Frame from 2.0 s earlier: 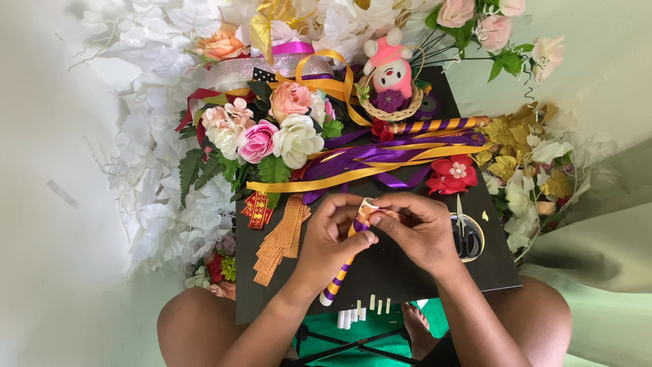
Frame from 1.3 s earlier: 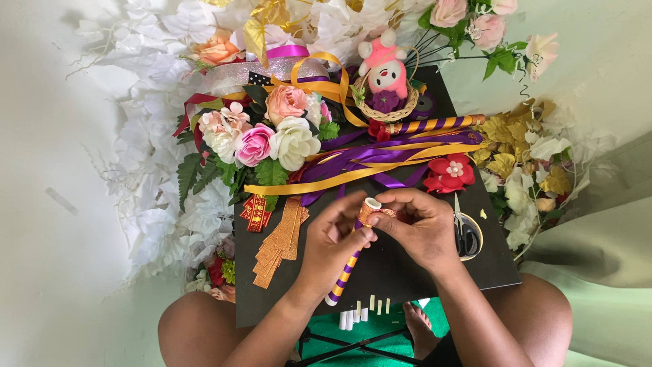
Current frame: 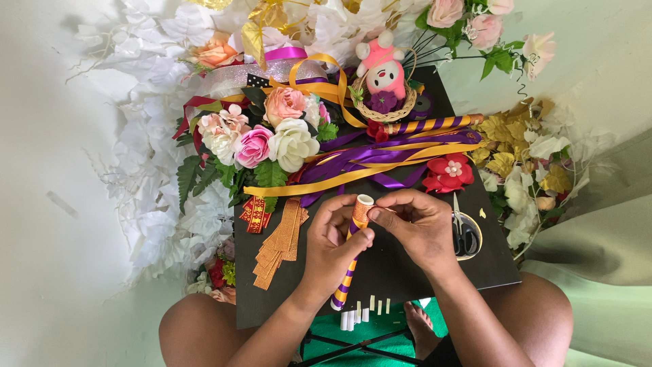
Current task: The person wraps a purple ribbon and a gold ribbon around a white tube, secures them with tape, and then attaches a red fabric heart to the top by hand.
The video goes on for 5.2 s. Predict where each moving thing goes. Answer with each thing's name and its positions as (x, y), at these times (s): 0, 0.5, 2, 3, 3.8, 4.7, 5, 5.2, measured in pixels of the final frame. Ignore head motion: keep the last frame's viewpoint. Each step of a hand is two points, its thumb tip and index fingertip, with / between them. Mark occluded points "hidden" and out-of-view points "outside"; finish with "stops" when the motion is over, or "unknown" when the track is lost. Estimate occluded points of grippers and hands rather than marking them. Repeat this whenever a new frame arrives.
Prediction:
left hand: (372, 233)/(357, 196) (373, 235)/(365, 200) (365, 238)/(367, 212) (367, 239)/(369, 203) (350, 230)/(361, 200) (353, 221)/(358, 195) (350, 222)/(359, 195) (347, 224)/(358, 197)

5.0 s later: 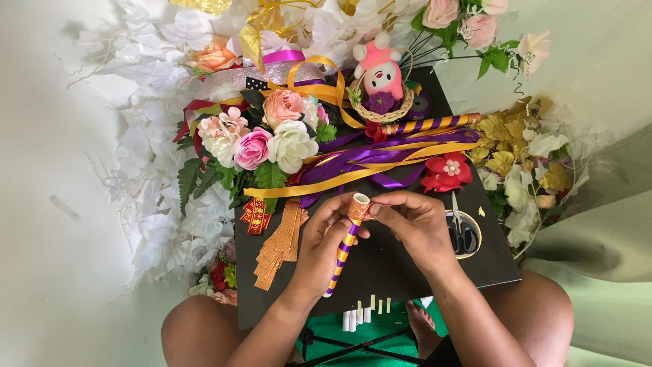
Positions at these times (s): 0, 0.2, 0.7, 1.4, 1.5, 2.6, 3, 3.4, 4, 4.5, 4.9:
purple and gold striped tube: (344, 246) (344, 245) (344, 245) (344, 246) (345, 246) (331, 247) (332, 247) (329, 248) stops
red and gold trim strip: (359, 209) (360, 212) (359, 215) (359, 217) (359, 217) (349, 219) (349, 216) (346, 214) (350, 215) (342, 212) (347, 213)
small piece of tape: (388, 305) (388, 305) (388, 305) (388, 305) (388, 305) (388, 305) (387, 304) (386, 304) (378, 273) (371, 247) (366, 226)
left hand: (349, 222)/(358, 195) (346, 224)/(357, 196) (356, 227)/(358, 196) (348, 224)/(362, 207) (347, 223)/(366, 208) (352, 227)/(365, 219) (353, 223)/(365, 217) (348, 219)/(362, 214) (351, 221)/(367, 219) (347, 223)/(358, 214) (352, 226)/(360, 211)
right hand: (373, 210)/(374, 202) (369, 210)/(372, 203) (369, 215)/(371, 210) (362, 218)/(367, 209) (361, 220)/(366, 206) (392, 317)/(391, 305) (392, 306)/(390, 306) (386, 313)/(386, 296) (401, 275)/(402, 274) (388, 218)/(387, 206) (376, 225)/(377, 212)

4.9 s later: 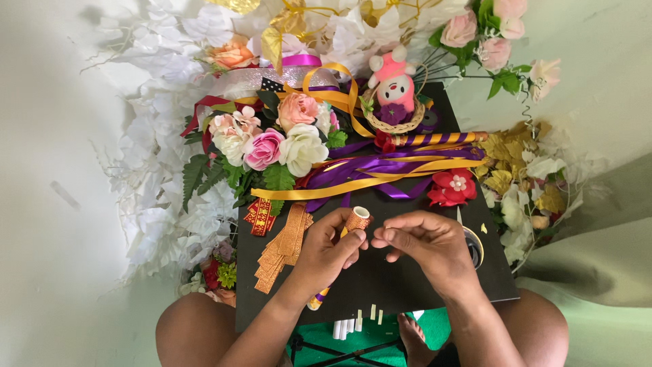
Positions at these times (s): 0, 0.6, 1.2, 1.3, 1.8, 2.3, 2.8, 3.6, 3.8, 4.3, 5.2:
purple and gold striped tube: (337, 259) (347, 262) (348, 255) (349, 255) (352, 254) (354, 279) (351, 280) (352, 275) (351, 275) (357, 265) (361, 246)
red and gold trim strip: (358, 221) (364, 217) (374, 222) (375, 223) (378, 222) (384, 233) (381, 229) (378, 221) (378, 222) (393, 221) (405, 228)
small piece of tape: (378, 236) (386, 225) hidden hidden hidden hidden hidden hidden hidden hidden hidden
left hand: (362, 234)/(370, 220) (365, 226)/(375, 219) (379, 234)/(383, 229) (380, 234)/(385, 229) (382, 231)/(386, 233) (380, 239)/(393, 252) (375, 232)/(392, 249) (375, 240)/(385, 224) (374, 240)/(384, 225) (376, 254)/(379, 227) (371, 241)/(371, 226)
right hand: (386, 235)/(388, 223) (387, 232)/(383, 220) (385, 238)/(403, 211) (387, 238)/(406, 213) (385, 231)/(387, 209) (386, 245)/(389, 229) (381, 238)/(385, 226) (386, 227)/(382, 217) (385, 228)/(381, 219) (406, 219)/(410, 185) (424, 216)/(430, 188)

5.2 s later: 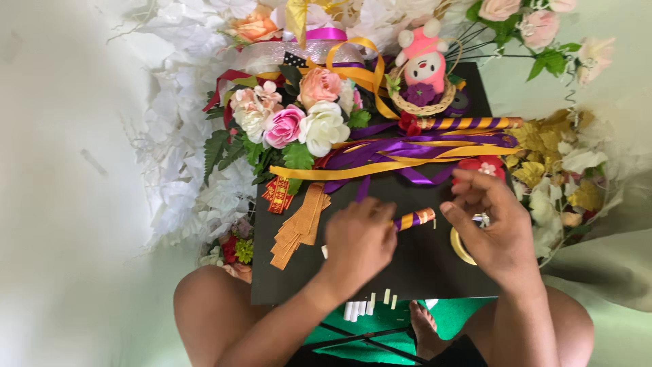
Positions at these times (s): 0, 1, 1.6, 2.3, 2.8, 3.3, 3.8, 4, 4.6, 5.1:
red and gold trim strip: hidden (326, 195) (361, 233) (377, 252) (370, 226) (370, 241) (373, 247) (374, 247) (372, 247) (349, 239)
small piece of tape: (394, 302) (394, 302) (395, 301) (383, 260) (380, 239) (397, 237) hidden hidden hidden hidden
left hand: (389, 226)/(390, 211) (325, 205)/(313, 185) (359, 231)/(353, 217) (375, 250)/(384, 256) (375, 238)/(378, 238) (380, 249)/(383, 235) (380, 256)/(381, 231) (381, 257)/(383, 231) (377, 246)/(379, 226) (359, 240)/(356, 221)
right hand: (448, 204)/(456, 174) (406, 305)/(396, 291) (397, 304)/(397, 307) (385, 264)/(389, 262) (381, 252)/(384, 236) (407, 231)/(403, 235) (391, 233)/(388, 239) (392, 233)/(386, 239) (387, 236)/(383, 241) (375, 243)/(366, 234)

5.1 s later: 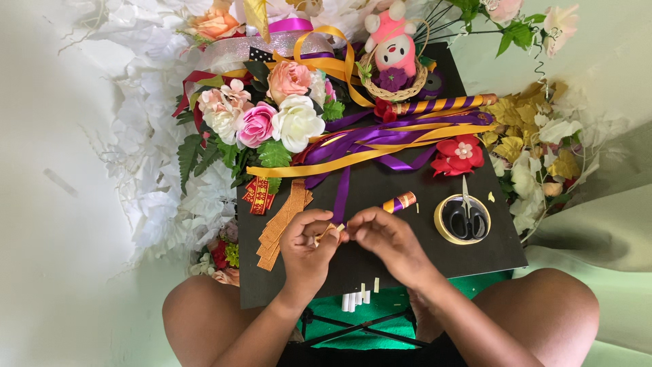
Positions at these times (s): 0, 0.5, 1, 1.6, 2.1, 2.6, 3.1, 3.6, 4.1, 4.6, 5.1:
purple and gold striped tube: (365, 218) (365, 218) (356, 222) (342, 225) (345, 225) (351, 232) (355, 231) (356, 232) (355, 234) (356, 238) (355, 241)
red and gold trim strip: (406, 199) (406, 199) (404, 201) (354, 226) (325, 269) (324, 274) (324, 276) stops
red and gold trim strip: (330, 233) (351, 241) (425, 199) (429, 214) (412, 211) (397, 202) (387, 207) (385, 207) (382, 205) (388, 210) (393, 214)
left hand: (340, 233)/(336, 214) (339, 234)/(330, 194) (321, 253)/(319, 237) (351, 236)/(354, 200) (365, 210)/(364, 171) (367, 207)/(375, 173) (373, 224)/(382, 178) (378, 217)/(384, 183) (375, 212)/(384, 184) (376, 214)/(386, 189) (373, 213)/(387, 192)
right hand: (356, 234)/(348, 226) (353, 233)/(354, 223) (432, 204)/(434, 199) (448, 201)/(440, 195) (417, 209)/(414, 194) (405, 207)/(401, 180) (389, 206)/(392, 198) (389, 205)/(395, 206) (390, 206)/(394, 210) (385, 209)/(391, 191) (387, 212)/(387, 206)

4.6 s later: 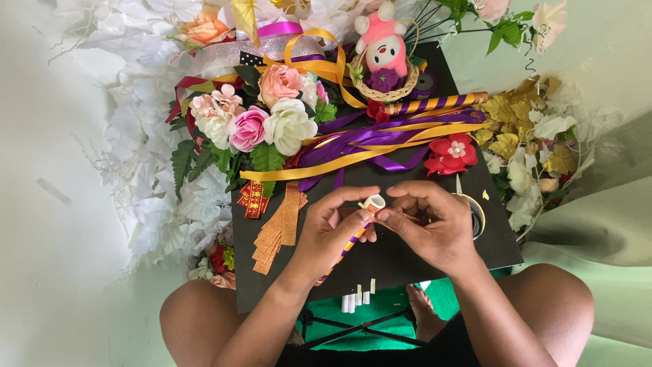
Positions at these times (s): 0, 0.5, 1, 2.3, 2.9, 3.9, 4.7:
purple and gold striped tube: (349, 241) (349, 244) (348, 246) (358, 243) (361, 234) (358, 240) (354, 237)
red and gold trim strip: (319, 281) (320, 284) (320, 287) (334, 281) hidden (336, 277) (333, 278)
left hand: (369, 217)/(379, 191) (366, 215)/(380, 194) (361, 208)/(381, 198) (379, 227)/(383, 199) (379, 224)/(373, 192) (378, 226)/(381, 199) (373, 225)/(376, 197)
right hand: (378, 211)/(383, 193) (379, 214)/(379, 208) (377, 214)/(378, 212) (386, 217)/(395, 199) (386, 214)/(396, 198) (385, 211)/(388, 203) (386, 209)/(391, 201)

